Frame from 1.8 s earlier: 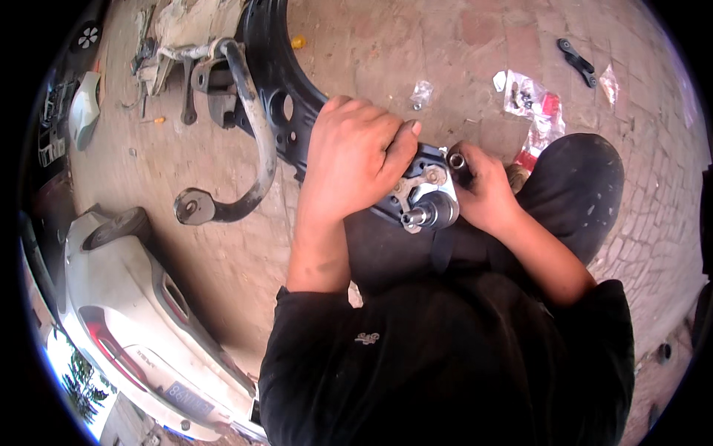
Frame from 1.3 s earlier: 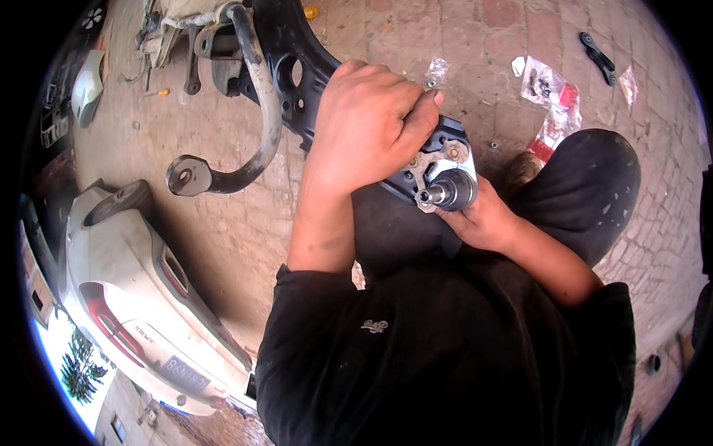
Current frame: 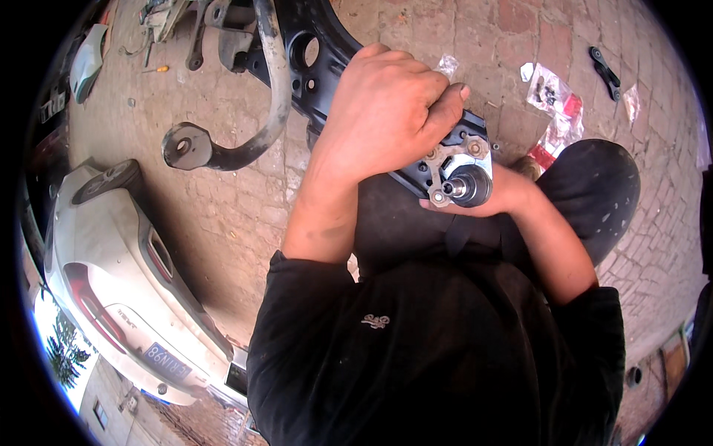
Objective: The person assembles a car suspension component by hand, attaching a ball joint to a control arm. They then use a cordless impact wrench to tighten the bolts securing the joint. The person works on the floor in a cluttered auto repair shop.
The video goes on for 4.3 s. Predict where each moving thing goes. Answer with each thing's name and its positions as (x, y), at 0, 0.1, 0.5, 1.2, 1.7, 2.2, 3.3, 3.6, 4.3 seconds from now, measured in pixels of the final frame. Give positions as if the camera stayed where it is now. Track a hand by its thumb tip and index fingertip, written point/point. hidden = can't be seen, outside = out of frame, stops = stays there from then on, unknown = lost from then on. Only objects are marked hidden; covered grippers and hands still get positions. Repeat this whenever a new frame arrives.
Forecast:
black control arm with ball joint: (325, 67) (324, 69) (326, 67) (319, 63) (321, 62) (325, 58) (287, 35) (314, 37) (320, 40)
chrome deep socket: hidden hidden hidden hidden hidden hidden (493, 143) (507, 149) hidden
left hand: (456, 94)/(428, 101) (455, 95)/(427, 102) (455, 93)/(426, 102) (454, 94)/(426, 101) (452, 93)/(427, 97) (450, 90)/(428, 95) (437, 82)/(421, 73) (309, 121)/(292, 108) (282, 132)/(237, 112)
right hand: (426, 204)/(419, 175) (426, 206)/(417, 176) (425, 194)/(413, 162) (421, 191)/(416, 169) (423, 195)/(408, 161) (424, 181)/(426, 146) (452, 158)/(457, 141) (450, 210)/(474, 123) (456, 213)/(500, 81)

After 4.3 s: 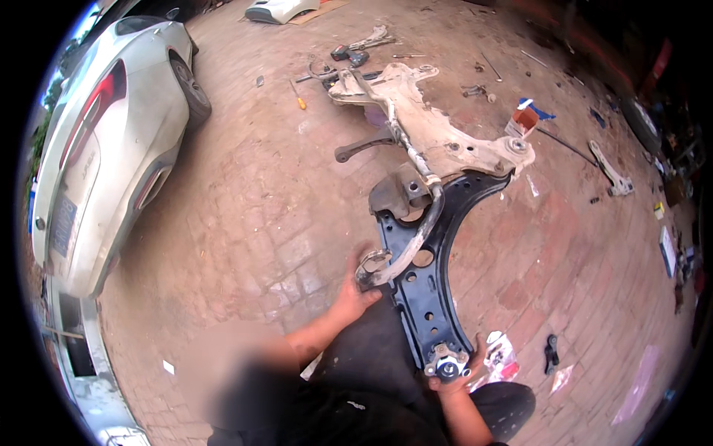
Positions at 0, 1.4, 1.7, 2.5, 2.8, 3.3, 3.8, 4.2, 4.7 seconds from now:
black control arm with ball joint: (432, 268) (454, 249) (470, 247) (481, 229) (511, 232) (502, 227) (439, 252) (401, 279) (401, 279)
dusty subframe with sway bar: (423, 125) (386, 113) (377, 114) (378, 110) (386, 108) (391, 112) (376, 131) (396, 166) (419, 184)
small purple bucket: (375, 115) (375, 115) (375, 115) (375, 115) (375, 115) (389, 154) (439, 231) (433, 247) (423, 268)
left hand: (385, 291)/(361, 247) (422, 262)/(419, 231) (440, 263)/(431, 222) (414, 228)/(397, 196) (398, 153)/(389, 138) (398, 169)/(396, 163) (435, 245)/(436, 237) (396, 267)/(406, 267) (395, 260)/(411, 265)
right hand: (427, 381)/(481, 339) (490, 374)/(520, 338) (529, 362)/(545, 325) (577, 376)/(594, 320) (585, 379)/(598, 328) (584, 396)/(596, 342) (475, 363)/(502, 321) (401, 365)/(436, 337) (391, 356)/(419, 337)

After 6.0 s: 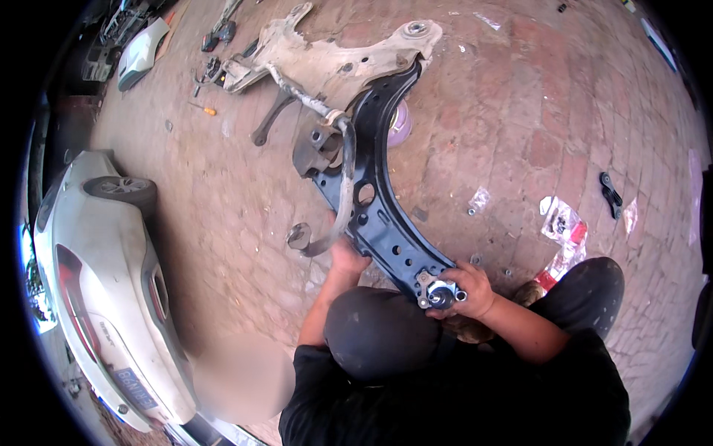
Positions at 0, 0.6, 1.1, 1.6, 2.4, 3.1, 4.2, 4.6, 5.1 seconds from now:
black control arm with ball joint: (377, 201) (385, 184) (386, 185) (387, 187) (370, 157) stops
chrome deep socket: (460, 294) (444, 281) hidden hidden (491, 261) (600, 324) (280, 357) (142, 46) (146, 3)
left hand: (328, 211)/(361, 199) (345, 212)/(365, 206) (343, 213)/(364, 209) (335, 215)/(362, 210) (346, 253)/(370, 262) (301, 397)/(310, 398) (149, 326)/(157, 326) (121, 234)/(129, 237) (126, 175)/(129, 180)
right hand: (429, 310)/(442, 274) (428, 293)/(434, 263) (432, 296)/(429, 261) (436, 282)/(441, 241) (475, 261)/(478, 264) (587, 337)/(593, 341) (235, 367)/(311, 361) (269, 221)/(301, 210) (139, 13)/(140, 16)

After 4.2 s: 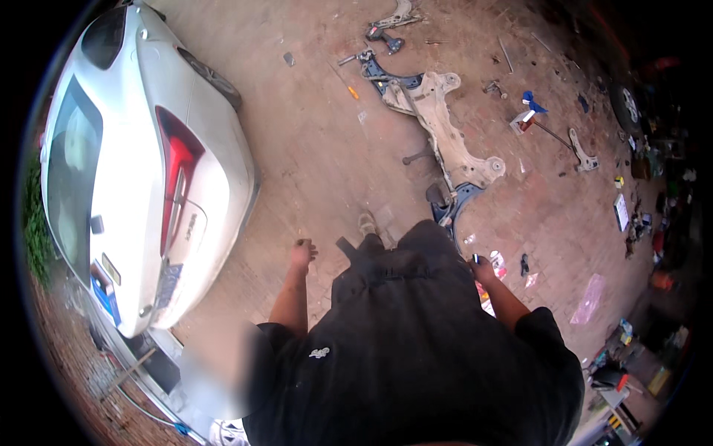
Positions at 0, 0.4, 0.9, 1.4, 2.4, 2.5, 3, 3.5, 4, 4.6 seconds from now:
chrome deep socket: (476, 260) (468, 179) (444, 73) hidden hidden hidden (349, 227) (403, 239) (436, 255) (448, 340)
blue cordless impact wrench: (385, 40) (385, 40) (385, 40) (385, 40) hidden hidden hidden (480, 88) (415, 175) (419, 263)
left hand: (311, 239)/(312, 240) (313, 171)/(313, 174) (287, 106)/(283, 109) (358, 53)/(359, 52) (353, 58)/(359, 55) (364, 71)/(371, 68) (346, 81)/(355, 77) (453, 104)/(468, 101) (398, 177)/(414, 190) (396, 265)/(414, 273)
right hand: (470, 261)/(471, 262) (447, 231)/(451, 230) (437, 73)/(437, 79) (307, 181)/(305, 198) (302, 186)/(296, 200) (314, 190)/(308, 201) (350, 218)/(345, 220) (413, 251)/(413, 239) (447, 276)/(454, 257) (449, 339)/(457, 329)

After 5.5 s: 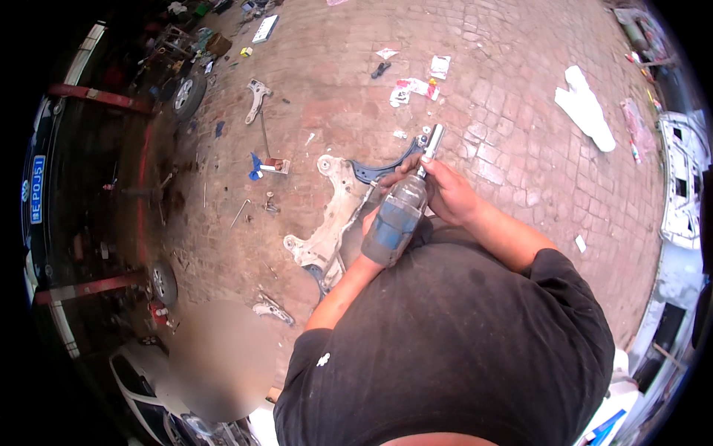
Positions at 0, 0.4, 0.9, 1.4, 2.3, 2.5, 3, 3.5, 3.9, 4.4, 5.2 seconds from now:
black control arm with ball joint: (379, 172) (379, 172) (379, 172) (379, 172) (379, 172) (379, 172) (379, 172) (393, 171) stops
chrome deep socket: (435, 138) (436, 98) (442, 88) (352, 106) (384, 149) (420, 140) (450, 136) (427, 142) (421, 151) (420, 153) (419, 157)
blue cordless impact wrench: (396, 220) (418, 200) (453, 171) (431, 113) (416, 110) (433, 110) (443, 116) (428, 129) (424, 136) (421, 140) (424, 149)
left hand: (412, 223)/(409, 207) (429, 193)/(425, 175) (461, 170)/(456, 156) (471, 143)/(432, 116) (380, 131)/(386, 134) (415, 121)/(418, 126) (445, 122)/(438, 124) (413, 150)/(407, 153) (415, 151)/(409, 154) (414, 152)/(409, 155) (429, 162)/(410, 150)
right hand: (426, 158)/(403, 169) (437, 101)/(407, 147) (470, 93)/(443, 113) (451, 152)/(428, 126) (429, 127)/(425, 125) (442, 126)/(439, 123) (452, 128)/(451, 122) (430, 135)/(433, 130) (427, 142)/(432, 136) (426, 146)/(428, 142) (429, 152)/(430, 148)

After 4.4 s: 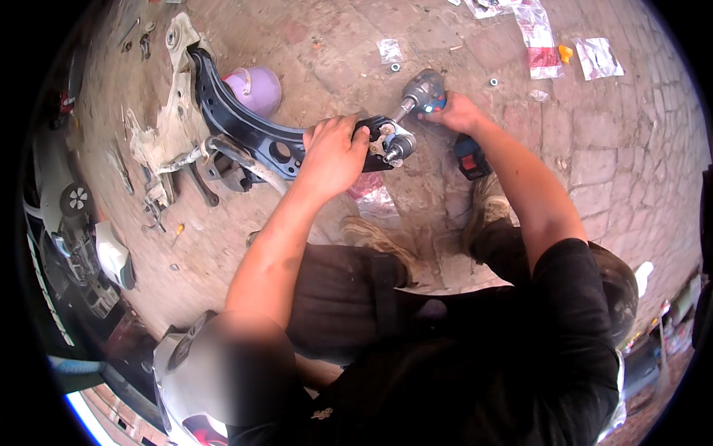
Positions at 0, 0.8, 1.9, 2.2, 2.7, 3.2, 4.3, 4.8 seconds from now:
blue cordless impact wrench: (430, 96) (417, 113) (417, 111) (418, 109) (417, 110) stops
left hand: (366, 132)/(355, 119) (379, 174)/(361, 116) stops
right hand: (422, 118)/(438, 110) (417, 131)/(431, 121) (420, 129)/(432, 119) (418, 128)/(430, 120) (416, 128)/(428, 119) (416, 128)/(429, 119) (414, 126)/(428, 117) (408, 131)/(423, 118)

